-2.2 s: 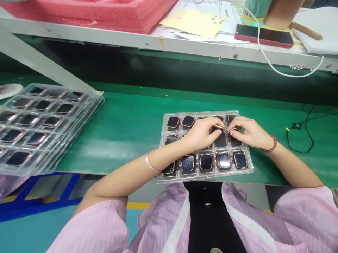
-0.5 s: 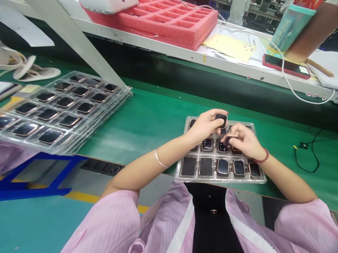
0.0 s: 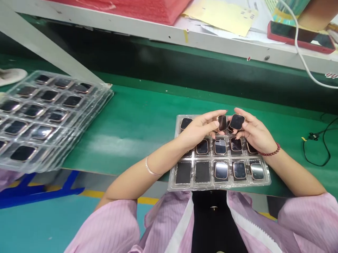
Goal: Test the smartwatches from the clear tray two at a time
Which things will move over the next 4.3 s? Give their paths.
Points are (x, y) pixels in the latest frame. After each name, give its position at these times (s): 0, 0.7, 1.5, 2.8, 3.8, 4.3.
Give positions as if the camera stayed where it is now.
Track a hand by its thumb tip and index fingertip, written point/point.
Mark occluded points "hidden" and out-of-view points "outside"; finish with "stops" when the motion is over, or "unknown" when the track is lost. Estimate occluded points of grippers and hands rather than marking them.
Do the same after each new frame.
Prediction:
rose-gold smartwatch: (222, 122) (220, 124) (218, 126) (219, 132) (219, 131) (218, 126)
rose-gold smartwatch: (237, 122) (236, 125) (239, 130) (237, 135) (236, 135) (237, 132)
left hand: (224, 122)/(228, 111) (221, 127)/(225, 115) (223, 130)/(224, 123) (224, 129)/(225, 127) (223, 129)/(225, 125) (222, 129)/(225, 121)
right hand: (240, 123)/(233, 110) (237, 126)/(229, 116) (234, 131)/(230, 124) (234, 130)/(228, 130) (233, 132)/(226, 129) (233, 132)/(227, 127)

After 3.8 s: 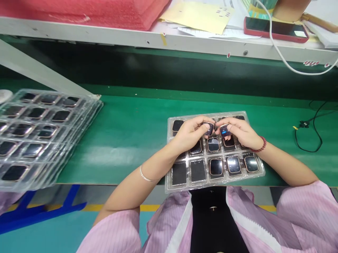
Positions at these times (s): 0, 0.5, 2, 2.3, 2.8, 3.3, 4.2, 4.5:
left hand: (213, 126)/(215, 122) (212, 127)/(214, 119) (212, 129)/(216, 125) (210, 129)/(213, 121) (209, 129)/(213, 121) (209, 131)/(214, 120) (209, 132)/(214, 121) (207, 133)/(214, 121)
right hand: (223, 128)/(216, 126) (223, 128)/(217, 124) (223, 130)/(216, 127) (224, 132)/(214, 122) stops

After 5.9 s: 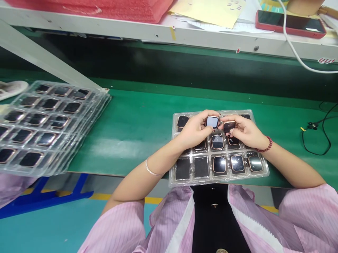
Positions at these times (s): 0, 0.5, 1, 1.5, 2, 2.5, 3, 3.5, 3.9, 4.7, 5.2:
left hand: (211, 130)/(219, 117) (212, 132)/(220, 113) (214, 131)/(219, 113) (214, 130)/(219, 114) (217, 129)/(218, 117) (220, 127)/(217, 121) (220, 120)/(217, 123) (217, 120)/(219, 115) (217, 126)/(219, 113) stops
right hand: (228, 131)/(219, 122) (229, 128)/(224, 112) (225, 128)/(224, 112) (226, 130)/(220, 120) (227, 131)/(220, 121) (228, 131)/(220, 123) (226, 129)/(223, 129) (227, 130)/(224, 128) (227, 130)/(223, 123) (228, 131)/(225, 124) (227, 130)/(225, 125)

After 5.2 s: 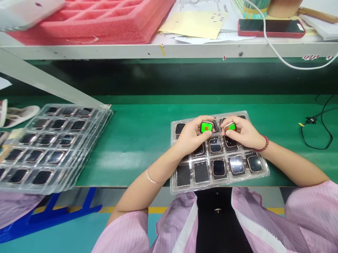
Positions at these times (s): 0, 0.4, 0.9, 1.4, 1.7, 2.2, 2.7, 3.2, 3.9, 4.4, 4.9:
rose-gold smartwatch: (206, 127) (207, 126) (208, 124) (207, 125) (207, 125) (206, 122) (198, 114) (199, 114) (205, 117) (211, 126) (211, 126)
rose-gold smartwatch: (230, 127) (227, 127) (227, 126) (226, 126) (227, 127) (227, 120) (236, 122) (228, 123) (231, 118) (229, 122) (233, 123)
left hand: (214, 132)/(215, 120) (211, 130)/(215, 119) (211, 132)/(213, 117) (213, 131)/(213, 118) (212, 131)/(214, 118) (214, 132)/(211, 110) (192, 105)/(208, 112) (194, 104)/(210, 114) (202, 112)/(213, 117) (214, 135)/(216, 118) (214, 136)/(217, 118)
right hand: (224, 133)/(222, 128) (225, 133)/(220, 125) (226, 133)/(218, 123) (226, 134)/(218, 123) (226, 133)/(218, 124) (224, 133)/(220, 111) (238, 107)/(223, 114) (230, 123)/(222, 114) (234, 114)/(221, 116) (227, 128)/(218, 115) (226, 133)/(223, 117)

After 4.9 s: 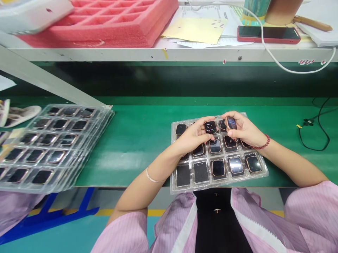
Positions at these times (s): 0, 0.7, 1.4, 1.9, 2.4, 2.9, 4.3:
rose-gold smartwatch: (231, 124) (229, 124) (228, 128) stops
right hand: (224, 134)/(222, 119) (223, 133)/(220, 117) (222, 133)/(219, 125) (223, 134)/(218, 127) stops

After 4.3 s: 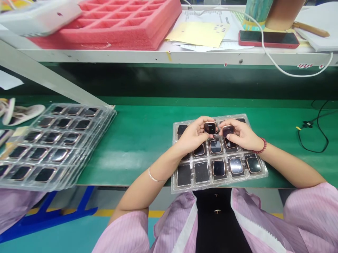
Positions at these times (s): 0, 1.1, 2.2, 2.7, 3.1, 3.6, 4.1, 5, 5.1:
rose-gold smartwatch: (210, 128) hidden (196, 103) (196, 105) (197, 106) (197, 108) (195, 107) (199, 105) (199, 105)
rose-gold smartwatch: (228, 131) (221, 117) (215, 100) (264, 96) (235, 101) (216, 105) (216, 106) (214, 103) (213, 103)
right hand: (225, 137)/(219, 128) (243, 120)/(199, 104) (213, 106)/(207, 95) (241, 107)/(227, 84) unknown

